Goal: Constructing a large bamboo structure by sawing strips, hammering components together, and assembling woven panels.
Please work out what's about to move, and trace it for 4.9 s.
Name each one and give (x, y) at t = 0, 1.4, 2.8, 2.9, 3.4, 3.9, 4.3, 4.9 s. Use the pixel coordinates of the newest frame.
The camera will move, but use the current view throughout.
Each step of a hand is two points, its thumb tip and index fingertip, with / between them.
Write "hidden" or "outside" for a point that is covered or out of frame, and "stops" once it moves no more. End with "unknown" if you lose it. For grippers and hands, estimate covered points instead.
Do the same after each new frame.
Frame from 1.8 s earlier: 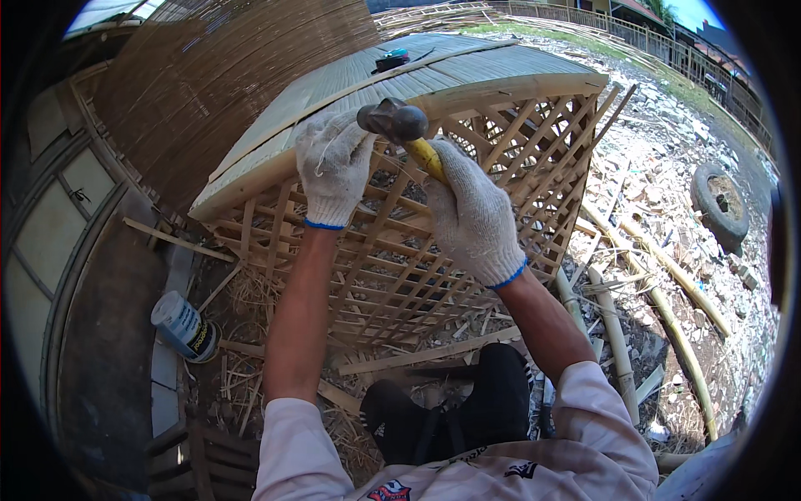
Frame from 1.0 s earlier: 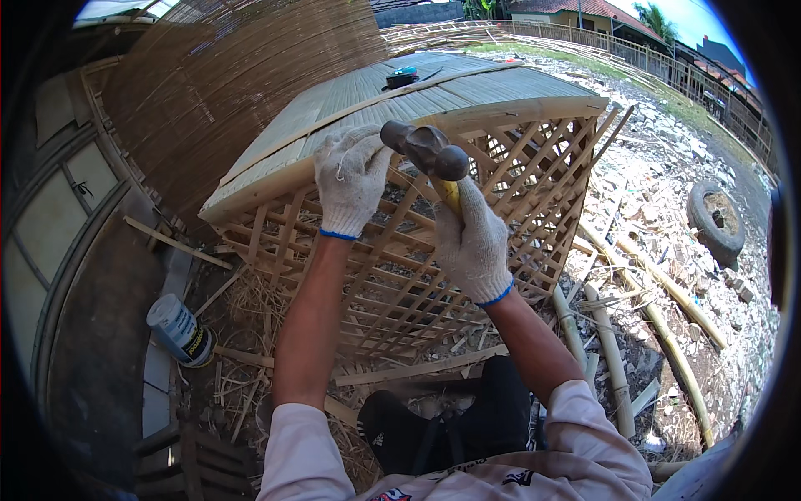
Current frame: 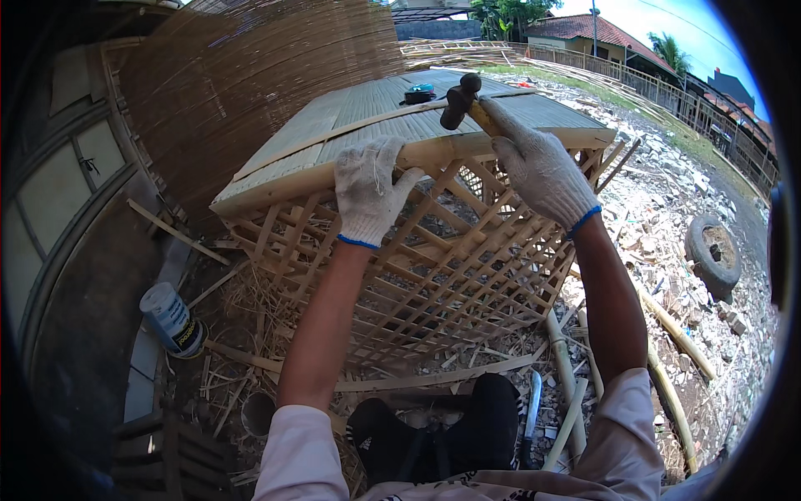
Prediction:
ball-peen hammer with yellow and black handle: (486, 120) (512, 255) (483, 251) (457, 213) (478, 250) (460, 214) (508, 258) (446, 226)
left hand: (416, 172)/(397, 142) (396, 178)/(374, 144) (403, 175)/(376, 145) (397, 176)/(378, 143) (405, 172)/(378, 143) (394, 179)/(375, 150) (401, 169)/(385, 137) (381, 174)/(371, 142)
right hand: (501, 140)/(490, 96) (510, 272)/(508, 253) (458, 257)/(458, 253) (448, 234)/(455, 242) (438, 244)/(444, 240) (445, 240)/(452, 247) (466, 237)/(461, 243) (436, 243)/(442, 243)

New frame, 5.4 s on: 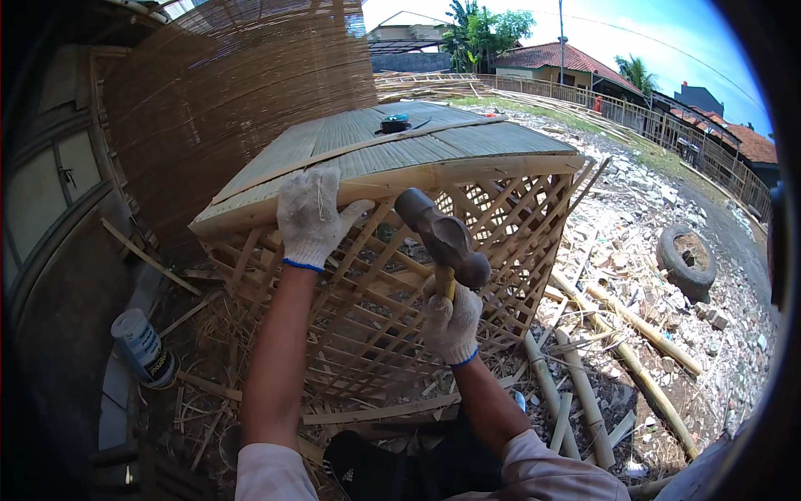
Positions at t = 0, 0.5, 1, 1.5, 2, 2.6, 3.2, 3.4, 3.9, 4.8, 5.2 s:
ball-peen hammer with yellow and black handle: (446, 276) (492, 287) (412, 240) (401, 242) (396, 235) (383, 255) (241, 273) (245, 271) (404, 383) (458, 396) (449, 402)
left hand: (368, 204)/(332, 175) (378, 203)/(341, 174) (369, 204)/(334, 174) (375, 202)/(338, 177) (374, 190)/(338, 166) (368, 197)/(337, 170) (245, 221)/(228, 197) (251, 218)/(232, 195) (239, 219)/(225, 196) (480, 181)/(464, 147) (469, 179)/(463, 148)
right hand: (424, 293)/(428, 281) (483, 289)/(462, 278) (419, 253)/(427, 252) (418, 259)/(423, 259) (417, 244)/(424, 239) (412, 256)/(421, 258) (316, 272)/(332, 269) (323, 269)/(339, 263) (401, 399)/(409, 401) (449, 410)/(453, 423) (442, 410)/(444, 428)

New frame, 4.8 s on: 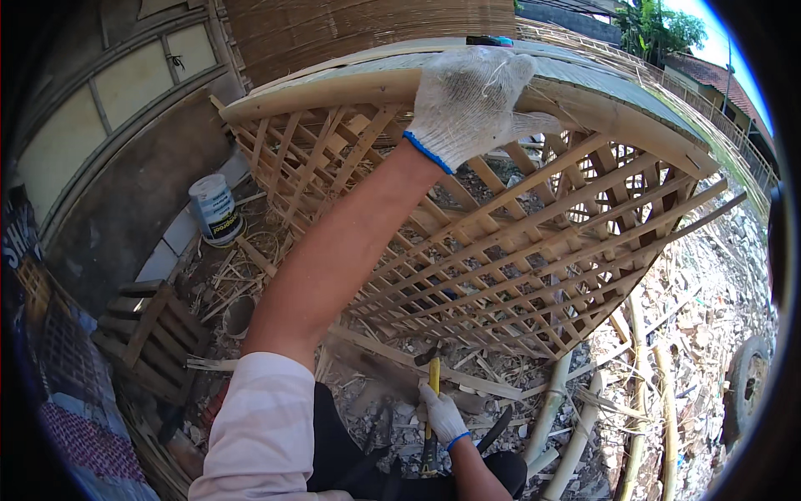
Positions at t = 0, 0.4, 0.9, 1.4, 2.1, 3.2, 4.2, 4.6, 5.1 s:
ball-peen hammer with yellow and black handle: (433, 378) (427, 377) (434, 399) (438, 441) (438, 441) (438, 441) (415, 423) (428, 417) (512, 344)
left hand: (547, 124)/(528, 68) (534, 117)/(526, 68) (520, 107)/(515, 62) (534, 117)/(507, 69) (546, 119)/(520, 76) (545, 125)/(518, 75) (556, 112)/(517, 62) (547, 126)/(527, 58) (547, 130)/(526, 72)
right hand: (422, 386)/(419, 401) (416, 380)/(409, 399) (422, 413)/(433, 416) (633, 253)/(683, 242) (669, 164)/(678, 131) (666, 162)/(668, 124) (427, 437)/(432, 435) (429, 428)/(443, 428) (494, 348)/(506, 327)

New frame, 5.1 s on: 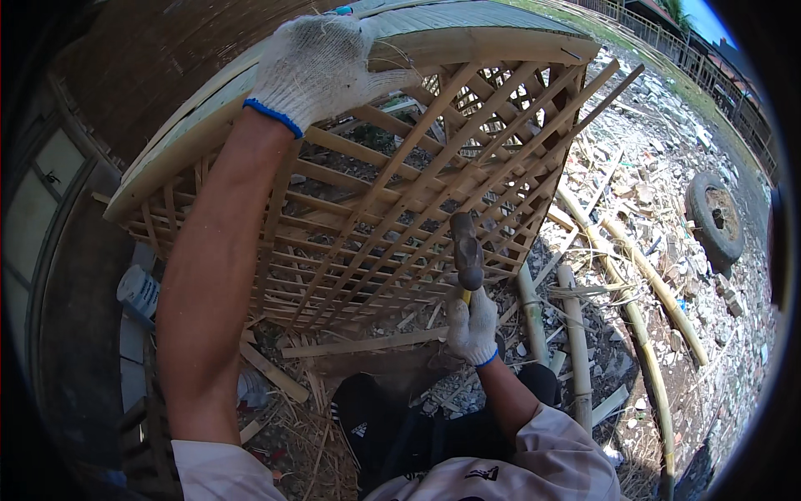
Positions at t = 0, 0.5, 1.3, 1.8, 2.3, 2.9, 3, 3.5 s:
ball-peen hammer with yellow and black handle: (467, 291) (449, 165) (508, 194) (496, 154) (475, 156) (474, 191) (476, 202) (419, 343)
right hand: (452, 303)/(454, 277) (430, 182)/(435, 166) (490, 203)/(457, 199) (499, 154)/(461, 165) (470, 172)/(430, 181) (477, 197)/(439, 215) (476, 211)/(443, 230) (424, 353)/(431, 347)

